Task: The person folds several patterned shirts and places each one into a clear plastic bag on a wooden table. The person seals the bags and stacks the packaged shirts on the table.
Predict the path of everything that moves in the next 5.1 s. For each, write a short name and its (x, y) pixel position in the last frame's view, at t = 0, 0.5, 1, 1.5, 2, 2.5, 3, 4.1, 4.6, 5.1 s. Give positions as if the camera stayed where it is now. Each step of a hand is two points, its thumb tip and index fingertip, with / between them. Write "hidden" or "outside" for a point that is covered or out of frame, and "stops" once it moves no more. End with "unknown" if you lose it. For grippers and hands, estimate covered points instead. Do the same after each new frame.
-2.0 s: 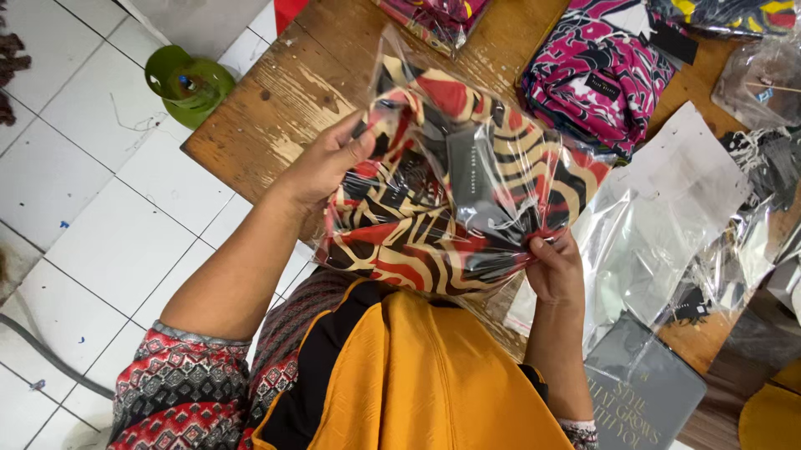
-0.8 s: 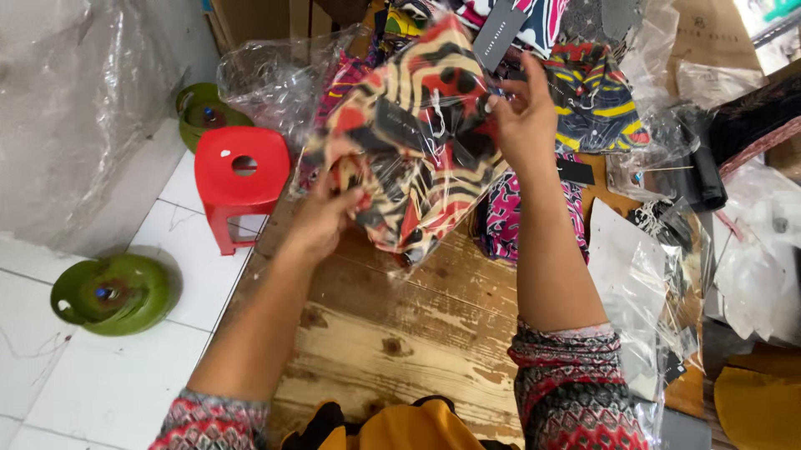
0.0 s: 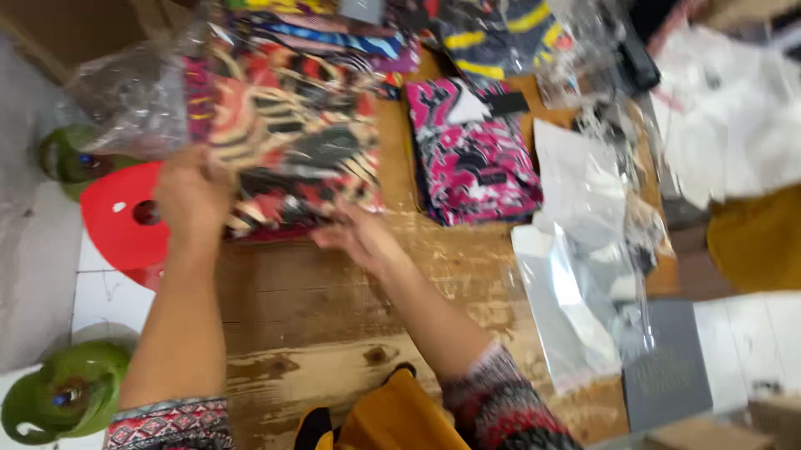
bagged red, cream and black patterned shirt: (294, 138) (255, 149) (309, 153) (333, 153) stops
clear plastic bag: (578, 300) (578, 300) (559, 312) (552, 299) (588, 301) (553, 330) (491, 300) (462, 403) (336, 384) (354, 374)
left hand: (217, 167)/(206, 156) (192, 168)/(174, 168) (293, 202)/(280, 195) (526, 301)/(518, 293) (563, 291)/(564, 276) (532, 277)/(543, 260) (493, 345)/(485, 327) (446, 393)/(438, 388) (341, 416)/(344, 401) (363, 402)/(366, 384)
right hand: (343, 198)/(328, 202) (367, 189)/(367, 177) (511, 265)/(518, 253) (597, 287)/(598, 284) (622, 274)/(630, 254) (584, 281)/(586, 271) (484, 306)/(482, 308) (490, 346)/(476, 348) (414, 376)/(404, 368) (515, 182)/(515, 190)

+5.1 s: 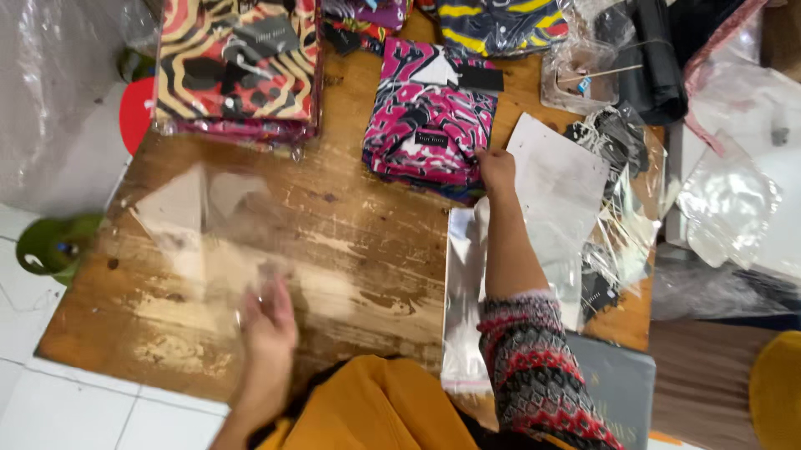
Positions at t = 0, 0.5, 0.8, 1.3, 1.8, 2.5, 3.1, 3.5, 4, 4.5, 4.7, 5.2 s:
pink, black and white patterned shirt: (432, 112) (432, 101) (433, 113) (434, 133) (407, 182) (370, 269) (394, 296) (443, 308) (455, 303) (444, 291) (454, 291) (465, 284)
clear plastic bag: (225, 250) (243, 235) (243, 235) (243, 235) (243, 235) (243, 235) (243, 235) (257, 244) (254, 248) (275, 262) (244, 235) (260, 220)
left hand: (248, 296)/(260, 284) (374, 260)/(375, 271) (375, 120)/(360, 111) (374, 172)/(379, 176) (353, 209)/(341, 191) (338, 279)/(328, 264) (366, 312)/(366, 297) (313, 308)/(317, 297) (311, 306)/(307, 306) (304, 285)/(305, 284) (244, 290)/(240, 288) (297, 284)/(301, 266)
right hand: (479, 146)/(481, 157) (477, 142)/(480, 145) (488, 143)/(480, 139) (465, 168)/(457, 165) (419, 142)/(414, 102) (412, 255)/(415, 237) (394, 302)/(416, 252) (445, 313)/(454, 260) (464, 313)/(470, 258) (448, 296)/(476, 248) (464, 292)/(477, 248) (478, 292)/(490, 236)

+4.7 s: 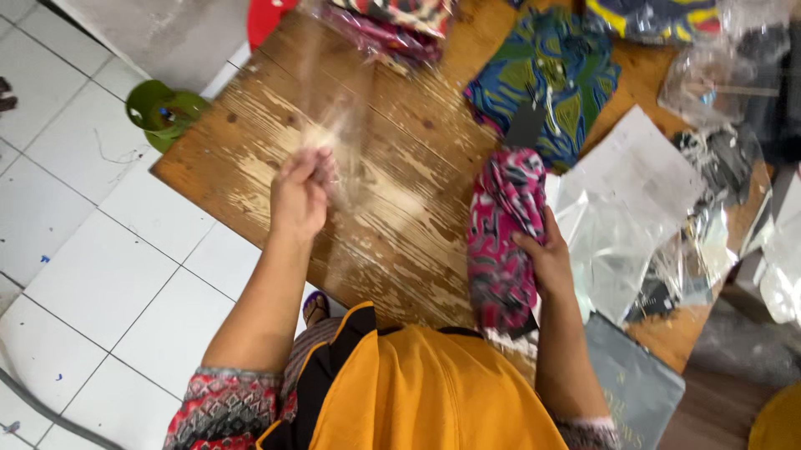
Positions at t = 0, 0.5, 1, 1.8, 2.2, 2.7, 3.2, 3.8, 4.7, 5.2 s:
pink, black and white patterned shirt: (504, 238) (522, 228) (411, 253) (412, 253) (421, 236) (430, 236) (421, 229) (417, 228) (404, 238) (394, 236)
clear plastic bag: (335, 106) (365, 83) (356, 133) (368, 155) (378, 152) (402, 159) (373, 167) (381, 151) (420, 190) (402, 205)
left hand: (317, 160)/(315, 156) (372, 162)/(385, 142) (365, 191)/(371, 182) (355, 199)/(394, 166) (346, 185)/(382, 169) (358, 205)/(357, 198) (378, 246)/(384, 233) (394, 224)/(401, 206) (383, 246)/(362, 199) (348, 258)/(348, 241)
right hand: (517, 236)/(542, 202) (537, 233)/(566, 184) (454, 256)/(430, 209) (443, 251)/(425, 193) (445, 239)/(439, 195) (442, 231)/(453, 195) (433, 216)/(455, 192) (427, 217)/(451, 201) (459, 275)/(451, 271) (452, 279)/(458, 264)

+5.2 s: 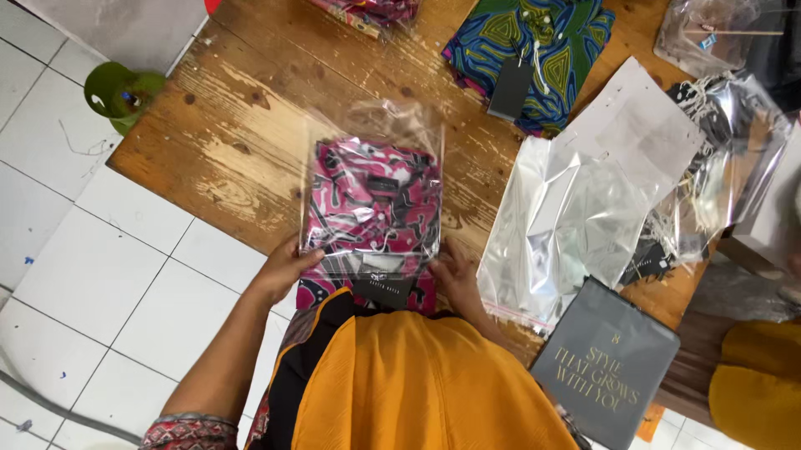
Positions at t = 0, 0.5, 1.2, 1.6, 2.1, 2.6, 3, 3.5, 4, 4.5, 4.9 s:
pink, black and white patterned shirt: (372, 222) (380, 197) (338, 252) (337, 176) (318, 171) (325, 181) (317, 221) (331, 130) (345, 143) (319, 141) (322, 141)
clear plastic bag: (373, 190) (379, 193) (338, 252) (337, 176) (318, 171) (325, 181) (317, 221) (333, 134) (346, 147) (321, 145) (324, 146)
left hand: (324, 249)/(325, 232) (306, 218)/(298, 180) (241, 170)/(250, 178) (379, 239)/(366, 238) (306, 250)/(295, 243) (270, 244)/(274, 218) (163, 166)/(183, 153) (293, 240)/(289, 227) (334, 236)/(333, 234) (311, 249)/(306, 250) (324, 246)/(327, 250)
right hand: (434, 262)/(440, 246) (479, 220)/(482, 214) (483, 264)/(486, 270) (431, 253)/(431, 253) (413, 193)/(415, 188) (420, 177)/(413, 164) (429, 97)/(435, 85) (433, 200)/(431, 191) (368, 255)/(357, 234) (352, 245)/(340, 233) (335, 248)/(331, 243)

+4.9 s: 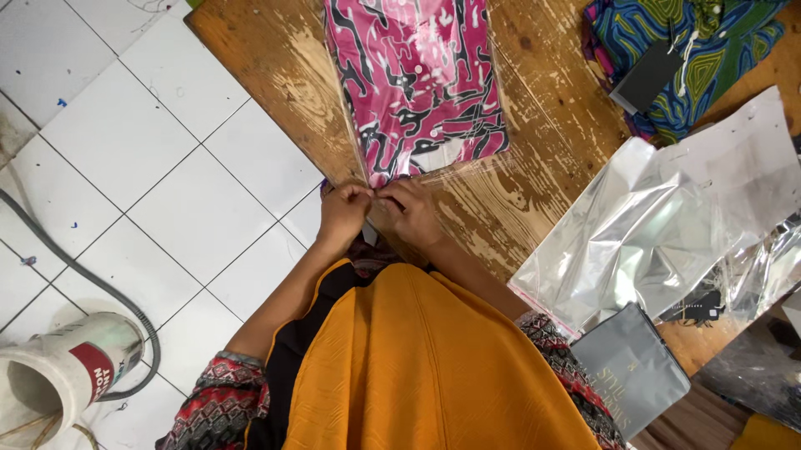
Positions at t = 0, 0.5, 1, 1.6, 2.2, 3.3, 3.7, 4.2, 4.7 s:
pink, black and white patterned shirt: (417, 81) (416, 83) (421, 85) (415, 75) (404, 84) (419, 114) (419, 109) (415, 110) (429, 70)
clear plastic bag: (417, 87) (416, 88) (421, 90) (415, 81) (403, 90) (419, 114) (419, 109) (415, 110) (429, 70)
left hand: (371, 192)/(371, 196) (370, 199)/(373, 200) (373, 194)/(375, 197) (372, 192)/(375, 194) (365, 188)/(366, 193) (339, 190)/(343, 186) (336, 178)/(339, 172) (324, 171)/(326, 173) (298, 106)/(274, 72)
right hand: (384, 200)/(382, 193) (372, 211)/(375, 204) (376, 206)/(378, 201) (382, 217)/(387, 218) (397, 258)/(401, 261) (465, 231)/(461, 223) (464, 214)/(466, 204) (476, 202)/(484, 197) (528, 124)/(524, 104)

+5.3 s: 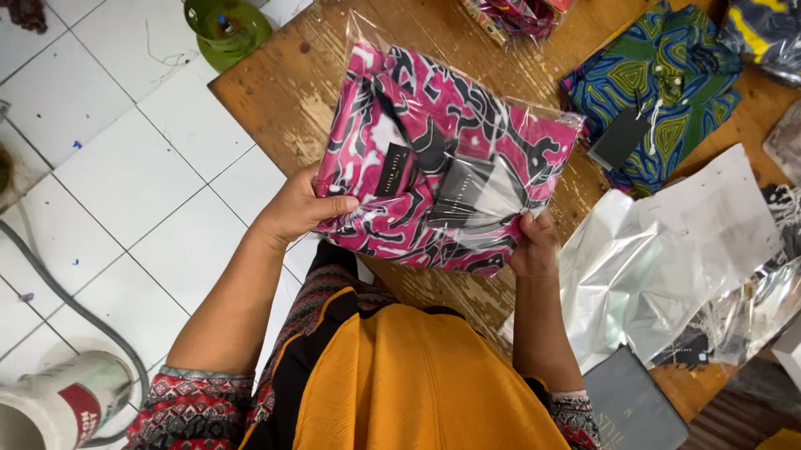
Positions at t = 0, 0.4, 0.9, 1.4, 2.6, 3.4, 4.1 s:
pink, black and white patterned shirt: (444, 160) (414, 153) (466, 93) (499, 168) outside (759, 34) hidden
clear plastic bag: (448, 155) (414, 153) (466, 93) (499, 168) outside (759, 34) hidden
clear plastic bag: (613, 281) (613, 281) (613, 281) (613, 281) (613, 281) (621, 281) (588, 281)
left hand: (355, 202)/(362, 172) (348, 152)/(357, 140) (428, 66)/(464, 28) (428, 150)/(415, 139) (757, 7)/outside (622, 179)/(629, 168) (564, 260)/(556, 252)
right hand: (526, 212)/(525, 185) (491, 196)/(494, 193) (490, 162)/(492, 154) (532, 211)/(537, 208) outside (658, 263)/(670, 254) (619, 286)/(628, 282)

